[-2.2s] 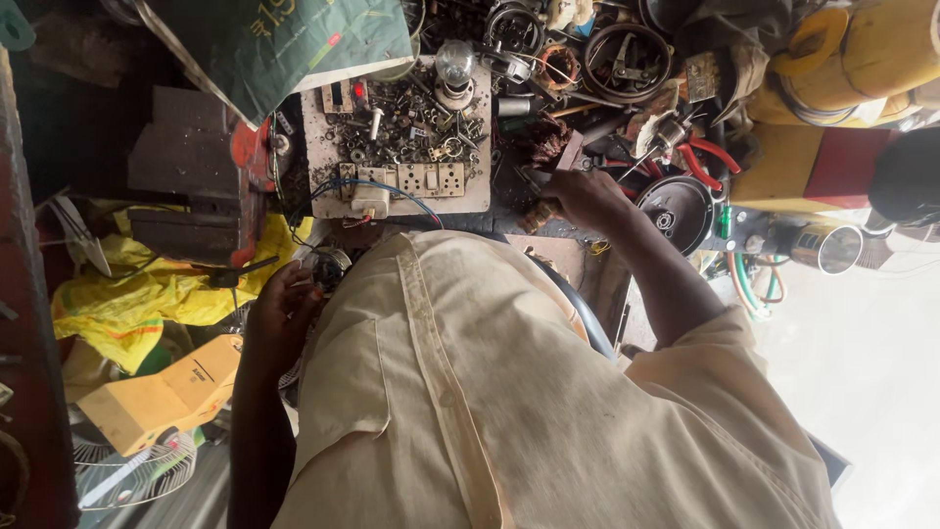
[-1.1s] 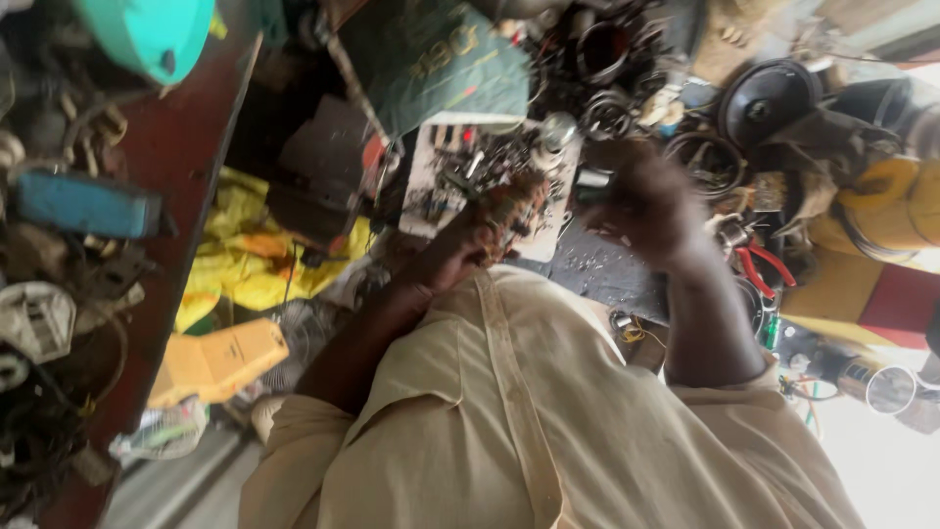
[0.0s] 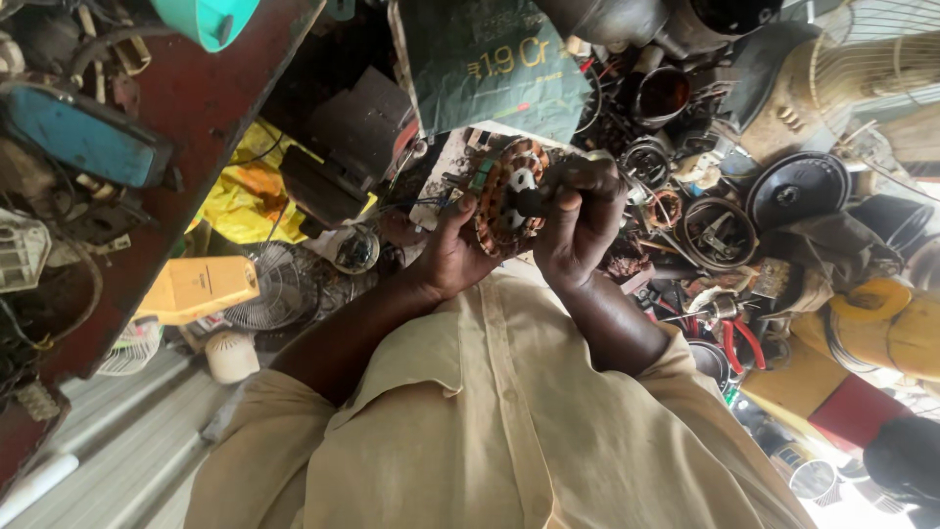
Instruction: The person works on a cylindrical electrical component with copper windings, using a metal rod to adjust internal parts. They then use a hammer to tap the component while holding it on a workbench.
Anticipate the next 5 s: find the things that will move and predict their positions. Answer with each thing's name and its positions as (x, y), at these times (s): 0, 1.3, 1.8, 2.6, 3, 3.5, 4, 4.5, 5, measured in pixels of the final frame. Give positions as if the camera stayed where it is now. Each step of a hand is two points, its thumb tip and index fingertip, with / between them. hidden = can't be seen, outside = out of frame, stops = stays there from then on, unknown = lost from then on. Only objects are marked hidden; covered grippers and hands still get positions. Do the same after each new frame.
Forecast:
copper-wound stator with metal shaft: (513, 197) (394, 92) (392, 93) (353, 82) (375, 73) (381, 77) (372, 74) (376, 72) (387, 70)
metal hammer: (688, 275) (688, 275) (688, 275) (688, 275) (688, 275) (698, 276) (736, 284) (856, 309) (862, 301)
left hand: (465, 199)/(520, 171) (430, 143)/(370, 33) (414, 158)/(375, 32) (360, 148)/(322, 101) (388, 142)/(357, 37) (400, 143)/(364, 28) (389, 141)/(357, 30) (389, 142)/(355, 32) (425, 149)/(384, 47)
right hand: (561, 196)/(570, 179) (409, 129)/(405, 93) (389, 120)/(393, 78) (625, 316)/(633, 308) (637, 316)/(645, 313) (663, 261)/(660, 287) (717, 289)/(708, 290) (798, 320)/(799, 325) (783, 310)/(800, 302)

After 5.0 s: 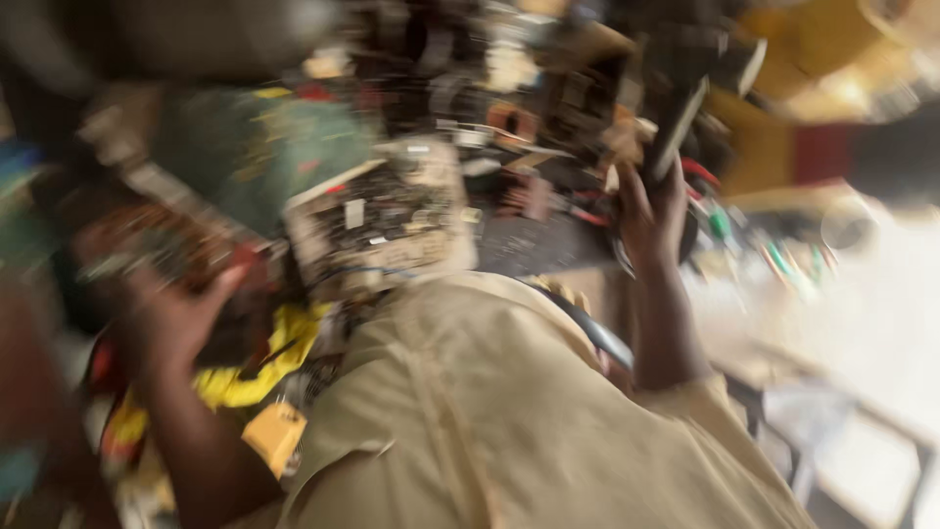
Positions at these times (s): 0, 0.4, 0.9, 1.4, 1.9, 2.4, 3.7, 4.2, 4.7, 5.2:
copper-wound stator with metal shaft: (150, 253) (152, 265) (140, 275) (146, 267) (143, 289) (139, 280) (153, 267) (154, 259) (141, 245) (149, 262)
metal hammer: (690, 94) (428, 171) (61, 264) (89, 214) (126, 215) (280, 228) (230, 259) (137, 239) (59, 269) (216, 276)
left hand: (241, 277)/(135, 237) (172, 256)/(127, 254) (153, 257)/(137, 267) (158, 251)/(149, 259) (147, 268)/(140, 279) (145, 262)/(136, 272) (164, 251)/(157, 271) (172, 236)/(176, 264) (156, 239)/(152, 253) (163, 249)/(154, 272)
right hand: (626, 161)/(639, 139) (464, 223)/(461, 221) (165, 321)/(121, 281) (183, 268)/(189, 253) (201, 243)/(173, 190) (193, 270)/(230, 213) (194, 289)/(137, 221) (227, 274)/(212, 230) (169, 297)/(122, 256) (194, 323)/(124, 248)

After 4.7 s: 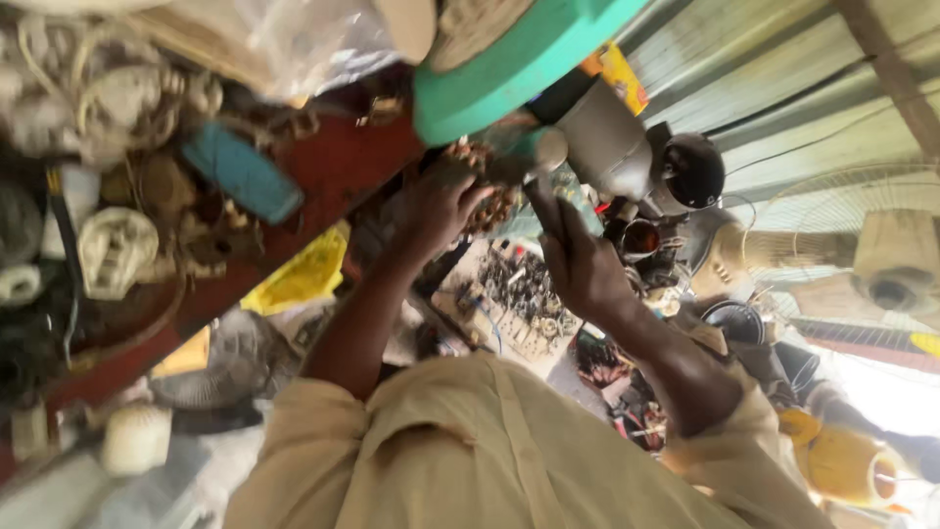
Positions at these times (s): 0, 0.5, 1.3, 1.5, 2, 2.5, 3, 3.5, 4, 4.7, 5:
metal hammer: (533, 173) (816, 306) (599, 286) (597, 297) (571, 202) (691, 193) (631, 173) (593, 174) (550, 181) (635, 179) (645, 189)
left hand: (491, 191)/(470, 192) (488, 199)/(460, 201) (457, 186)/(460, 151) (480, 207)/(465, 155) (490, 221)/(470, 170) (488, 219)/(463, 173) stops
right hand: (550, 242)/(552, 200) (667, 290)/(676, 229) (605, 339)/(604, 312) (602, 344)/(599, 319) (568, 260)/(583, 208) (648, 275)/(660, 220) (626, 261)/(626, 208) (602, 240)/(600, 197) (573, 246)/(582, 194) (631, 254)/(627, 203) (593, 238)/(596, 221)

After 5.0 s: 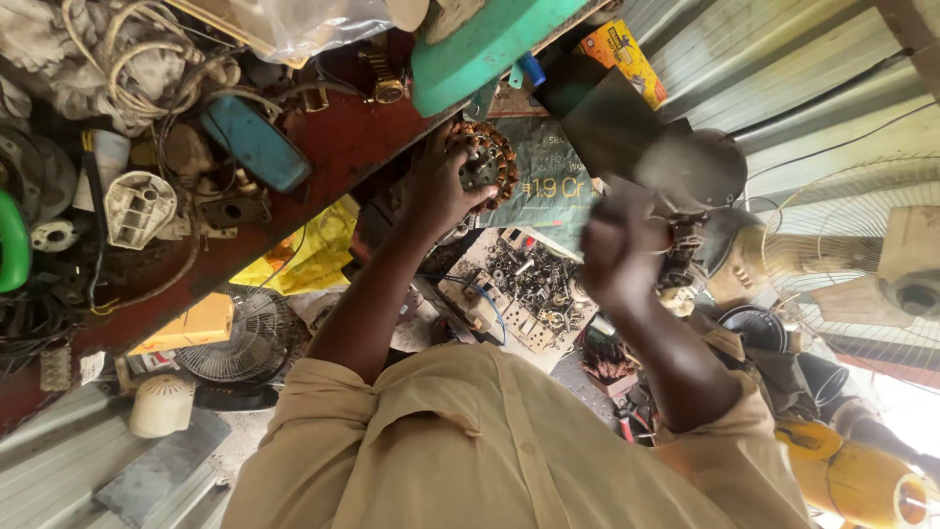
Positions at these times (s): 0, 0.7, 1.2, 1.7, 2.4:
metal hammer: (646, 159) (522, 143) (782, 132) (709, 116) (765, 114)
right hand: (592, 209)/(596, 191) (566, 206)/(566, 173) (631, 215)/(637, 180) (679, 229)/(661, 191) (684, 227)/(677, 194)

